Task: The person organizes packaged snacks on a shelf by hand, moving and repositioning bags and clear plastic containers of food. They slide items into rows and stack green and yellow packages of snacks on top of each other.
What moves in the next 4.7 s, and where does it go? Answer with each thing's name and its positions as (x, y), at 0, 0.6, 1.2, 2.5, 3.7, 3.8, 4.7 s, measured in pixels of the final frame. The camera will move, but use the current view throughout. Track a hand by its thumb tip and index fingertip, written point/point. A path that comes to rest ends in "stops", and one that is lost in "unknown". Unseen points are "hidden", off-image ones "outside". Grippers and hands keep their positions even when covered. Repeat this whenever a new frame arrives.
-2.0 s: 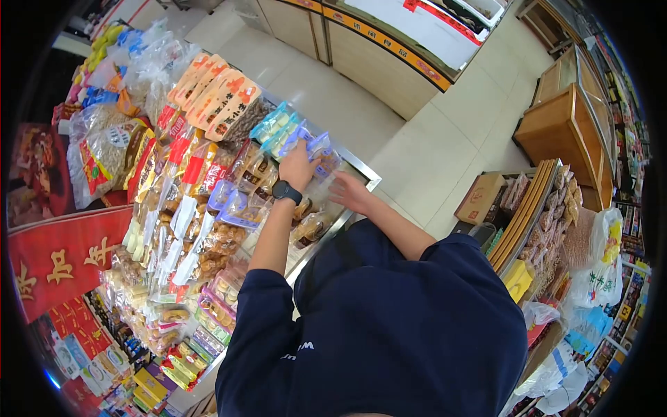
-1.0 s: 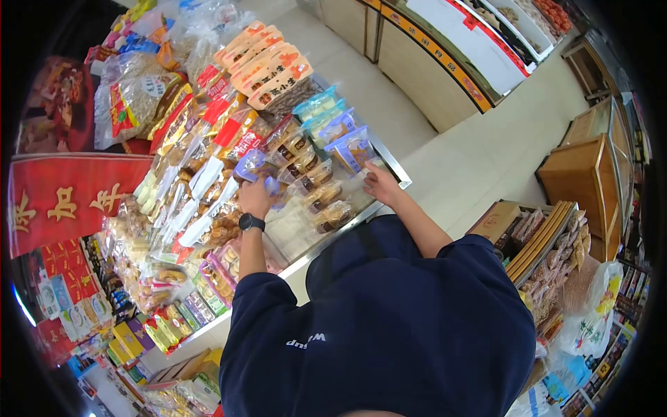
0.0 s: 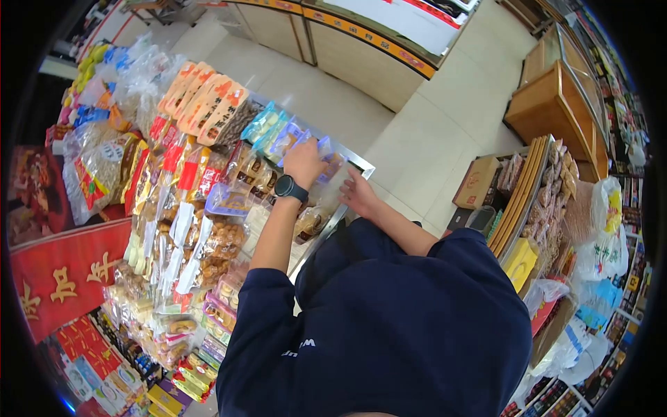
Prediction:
lavender pastry bag: (227, 200) (227, 200) (228, 199) (341, 172) (334, 179) stops
pink cake pack: (231, 287) (231, 287) (231, 287) (231, 287) (231, 287) (231, 287) (244, 254)
left hand: (324, 166)/(314, 147) (247, 173)/(233, 164) (230, 206)/(218, 192) (339, 186)/(326, 162) (239, 299)/(224, 297) (233, 317)/(216, 317) (242, 320)/(219, 326)
right hand: (349, 168)/(349, 174) (329, 154)/(329, 161) (342, 169)/(342, 176) (348, 160)/(335, 165) (251, 243)/(243, 233) (243, 284)/(238, 275) (261, 244)/(263, 238)

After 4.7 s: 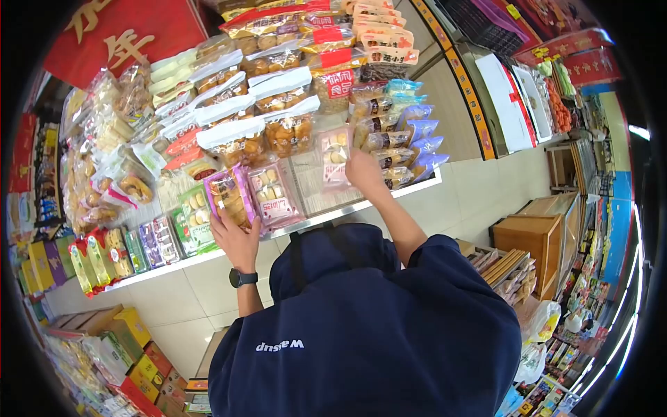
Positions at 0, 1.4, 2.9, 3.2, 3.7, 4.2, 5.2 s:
pink cake pack: (336, 156) (329, 139) (329, 139) (329, 139) (329, 139) hidden hidden
pink cake pack: (273, 195) (267, 192) (271, 196) (274, 195) (335, 167) (336, 133) (336, 133)
pink cake pack: hidden hidden hidden hidden (274, 201) (274, 201) (315, 169)
right hand: (348, 162)/(352, 160) (265, 213)/(268, 175) (263, 217)/(264, 186) (268, 211)/(270, 177) (323, 176)/(342, 148) (322, 139)/(343, 120) (307, 184)/(326, 154)

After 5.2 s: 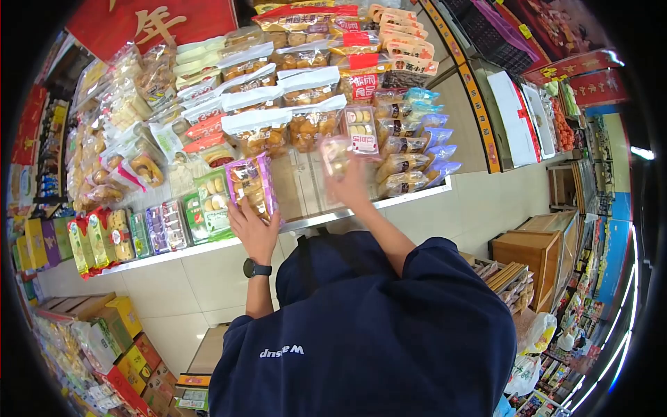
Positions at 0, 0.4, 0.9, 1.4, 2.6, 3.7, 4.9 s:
pink cake pack: (338, 165) (361, 127) stops
purple pastry tray pack: (251, 189) (252, 187) (252, 186) (327, 193) (361, 184) hidden hidden
purple pastry tray pack: hidden hidden hidden (261, 188) (256, 186) (360, 183) hidden
purple pastry tray pack: hidden hidden hidden hidden hidden (265, 189) (362, 185)
left hand: (276, 213)/(243, 198) (276, 213)/(243, 197) (273, 207)/(241, 195) (318, 217)/(319, 189) (268, 199)/(237, 188) (329, 190)/(314, 169) (362, 204)/(367, 174)
right hand: (329, 178)/(349, 151) (348, 135)/(373, 115) (351, 173)/(365, 147) (384, 205)/(383, 191) (360, 214)/(349, 199) (366, 216)/(363, 194) (371, 210)/(368, 191)

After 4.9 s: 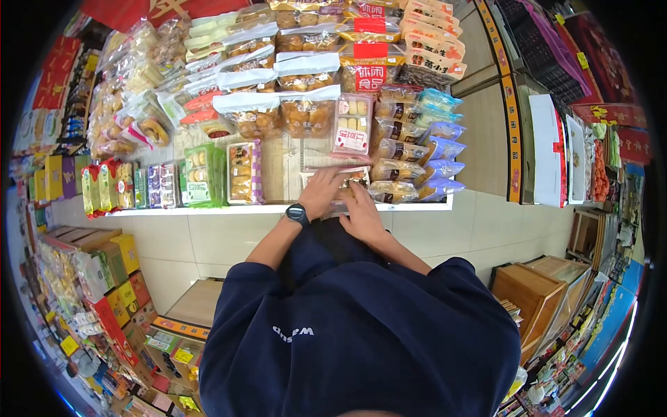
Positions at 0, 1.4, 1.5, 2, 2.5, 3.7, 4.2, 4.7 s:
purple pastry tray pack: (245, 173) (308, 183) (324, 186) (338, 187) (333, 190) hidden hidden hidden
purple pastry tray pack: hidden (249, 173) (249, 173) (249, 173) (247, 169) (344, 191) (335, 194) (339, 181)
left hand: (336, 204)/(346, 175) (304, 199)/(313, 171) (318, 201)/(333, 175) (326, 192)/(318, 166) (262, 182)/(232, 169) (327, 214)/(343, 178) (307, 187)/(301, 183) (317, 172)/(320, 175)
right hand: (342, 214)/(342, 193) (341, 218)/(337, 205) (343, 216)/(340, 203) (347, 218)/(348, 199) (341, 217)/(341, 201) (367, 226)/(372, 216) (361, 212)/(359, 210) (362, 197)/(356, 195)

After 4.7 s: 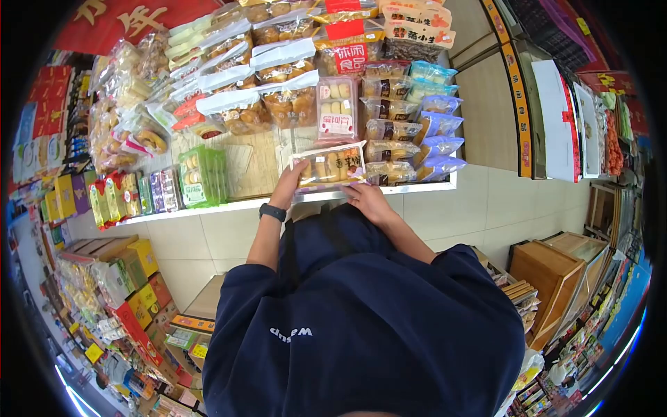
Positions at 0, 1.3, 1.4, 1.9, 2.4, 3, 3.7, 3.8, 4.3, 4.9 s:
light green cake pack: (196, 177) (192, 172) (214, 173) (269, 158) (260, 165) hidden hidden hidden hidden hidden
light green cake pack: hidden hidden (202, 178) (202, 178) (201, 176) (269, 158) (259, 163) (259, 163) hidden hidden
light green cake pack: hidden hidden hidden hidden hidden (204, 180) (207, 176) (205, 176) (264, 157) (263, 161)
left hand: (305, 161)/(310, 164) (213, 181)/(185, 164) (234, 179)/(207, 158) (292, 166)/(267, 146) (213, 179)/(185, 172) (289, 163)/(257, 144) (221, 180)/(193, 169) (220, 177)/(191, 167) (285, 160)/(254, 138) (227, 182)/(200, 173)
right hand: (355, 183)/(349, 181) (267, 211)/(272, 204) (271, 210)/(275, 203) (298, 206)/(301, 196) (289, 194)/(286, 180) (297, 183)/(296, 171) (294, 176)/(294, 164) (294, 176)/(293, 165) (303, 175)/(304, 163) (310, 173)/(312, 162)

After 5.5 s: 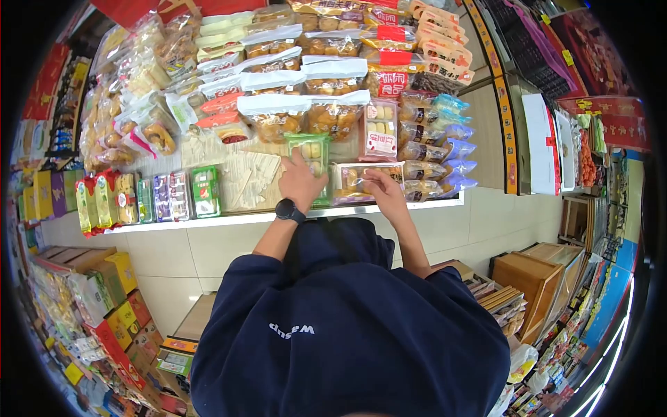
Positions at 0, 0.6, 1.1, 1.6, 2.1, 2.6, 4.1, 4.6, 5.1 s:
dark green snack boxes: (205, 191) (205, 191) (197, 186) (201, 183) (268, 175) (263, 180) (270, 177) stops
clear snack box with red label: (180, 195) (180, 195) (180, 195) (180, 195) (180, 195) (180, 195) (242, 186) (243, 187) hidden
clear snack box with red label: hidden hidden hidden hidden hidden hidden (177, 194) (181, 188) (246, 180)
left hand: (326, 176)/(294, 150) (329, 173)/(301, 150) (214, 194)/(189, 184) (214, 196)/(196, 183) (264, 195)/(252, 175) (241, 204)/(234, 180) (212, 190)/(196, 183) (195, 190)/(178, 183) (259, 186)/(240, 172)
right hand: (367, 184)/(366, 174) (360, 174)/(357, 164) (252, 184)/(251, 175) (206, 194)/(215, 188) (261, 188)/(283, 179) (247, 199)/(258, 171) (253, 196)/(253, 187) stops

